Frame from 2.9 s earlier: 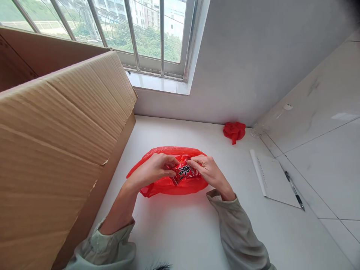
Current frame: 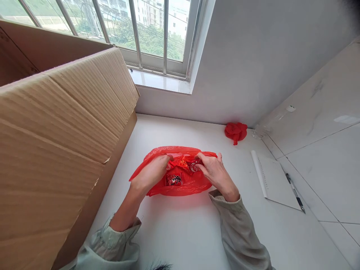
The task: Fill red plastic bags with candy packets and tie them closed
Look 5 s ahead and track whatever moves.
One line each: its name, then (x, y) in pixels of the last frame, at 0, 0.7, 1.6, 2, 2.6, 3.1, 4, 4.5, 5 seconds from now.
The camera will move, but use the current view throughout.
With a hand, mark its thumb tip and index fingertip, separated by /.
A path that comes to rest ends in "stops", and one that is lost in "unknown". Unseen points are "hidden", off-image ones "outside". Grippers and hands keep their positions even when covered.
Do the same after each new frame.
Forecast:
left hand: (162, 168)/(165, 171) (169, 170)/(165, 169) (185, 161)/(185, 167) (193, 171)/(185, 169) (189, 162)/(184, 164) (192, 168)/(188, 175) (187, 164)/(188, 174) (188, 165)/(185, 174) (183, 163)/(181, 172)
right hand: (199, 164)/(196, 165) (194, 168)/(190, 170) (191, 157)/(195, 167) (190, 158)/(196, 170) (191, 166)/(189, 166) (198, 159)/(191, 160) stops

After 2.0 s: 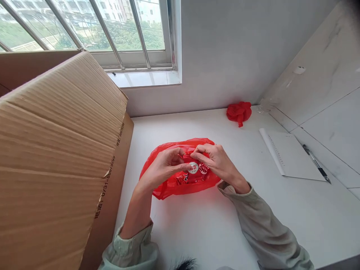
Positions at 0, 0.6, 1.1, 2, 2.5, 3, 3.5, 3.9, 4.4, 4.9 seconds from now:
dark red candy packet with round white label: (192, 166) (190, 157) (192, 158) (192, 159) (191, 160) (189, 159) (188, 158) (196, 157) (191, 159) (191, 160)
left hand: (196, 166)/(189, 165) (191, 157)/(186, 160) (194, 164)/(193, 171) (189, 160)/(192, 170) (189, 161)/(189, 171) (185, 160)/(185, 169) (185, 157)/(184, 168) (186, 151)/(186, 161) (187, 162)/(185, 164) (186, 162)/(185, 166)
right hand: (191, 153)/(200, 164) (194, 161)/(193, 161) (201, 152)/(193, 154) (201, 153)/(194, 158) (200, 154)/(197, 158) (200, 152)/(199, 154) (193, 167)/(188, 155) (190, 163)/(190, 160) (193, 150)/(192, 160) (195, 151)/(192, 160)

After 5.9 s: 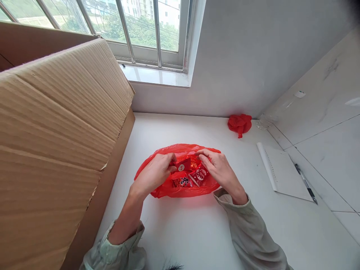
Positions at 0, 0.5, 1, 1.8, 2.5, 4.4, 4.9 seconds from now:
red plastic bag with candy: (180, 173) (182, 172) (178, 177) (178, 177) (178, 177) (182, 177) (188, 183)
red candy packet with yellow lettering: (193, 164) (188, 163) (190, 162) (180, 170) (185, 167) hidden (182, 172)
left hand: (173, 167)/(171, 171) (166, 170)/(172, 178) (179, 165)/(175, 173) (185, 158)/(181, 168) (186, 163)/(175, 170) (185, 180)/(192, 190) (142, 202)/(155, 190)
right hand: (201, 155)/(194, 157) (192, 166)/(193, 162) (195, 159)/(192, 153) (188, 165)/(197, 179) (194, 159)/(195, 163) (216, 159)/(208, 161) (225, 187)/(224, 188)

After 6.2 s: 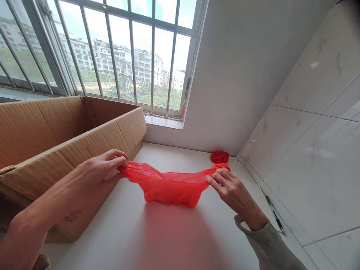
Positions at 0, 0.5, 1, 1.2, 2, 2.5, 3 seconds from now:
red plastic bag with candy: (173, 187) (164, 207) (176, 180) (173, 190) (163, 188) (175, 198) (174, 198)
left hand: (125, 171)/(126, 174) (121, 170)/(141, 159) (176, 170)/(177, 148) (189, 185)/(177, 185) (182, 174)/(179, 176) (167, 177)/(172, 181) (160, 183)/(158, 189)
right hand: (219, 179)/(207, 179) (221, 171)/(214, 172) (201, 158)/(189, 154) (182, 165)/(170, 168) (179, 187)/(177, 191) (177, 177)/(172, 173) (187, 179)/(184, 183)

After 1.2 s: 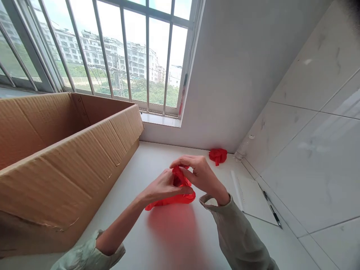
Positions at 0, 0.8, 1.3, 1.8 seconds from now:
red plastic bag with candy: (174, 194) (164, 192) (176, 202) (175, 201)
left hand: (190, 187)/(178, 187) (183, 176)/(180, 178) (167, 179)/(172, 183) (159, 186)/(158, 192)
right hand: (183, 167)/(171, 170) (180, 189)/(178, 194) (178, 179)/(171, 174) (187, 179)/(184, 183)

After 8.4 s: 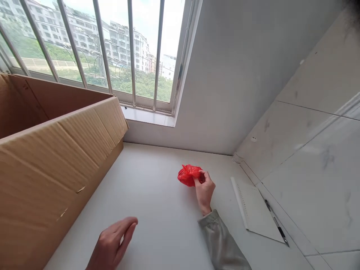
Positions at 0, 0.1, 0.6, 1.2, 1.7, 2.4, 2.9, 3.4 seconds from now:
crumpled red plastic bag: (190, 175) (181, 179) (171, 183) (160, 181) (159, 183) (150, 181) (149, 182) (159, 184)
left hand: (138, 221)/(143, 219) (150, 209)/(153, 202) (163, 185)/(170, 178) (140, 173)/(144, 175) (158, 185)/(163, 179) (129, 167)/(132, 159) (125, 173)/(138, 173) (118, 177)/(128, 179)
right hand: (194, 174)/(196, 173) (184, 180)/(186, 177) (172, 183)/(176, 176) (181, 177)/(180, 178) (172, 184)/(172, 172) (194, 170)/(191, 170) (173, 180)/(166, 181) (190, 175)/(188, 161)

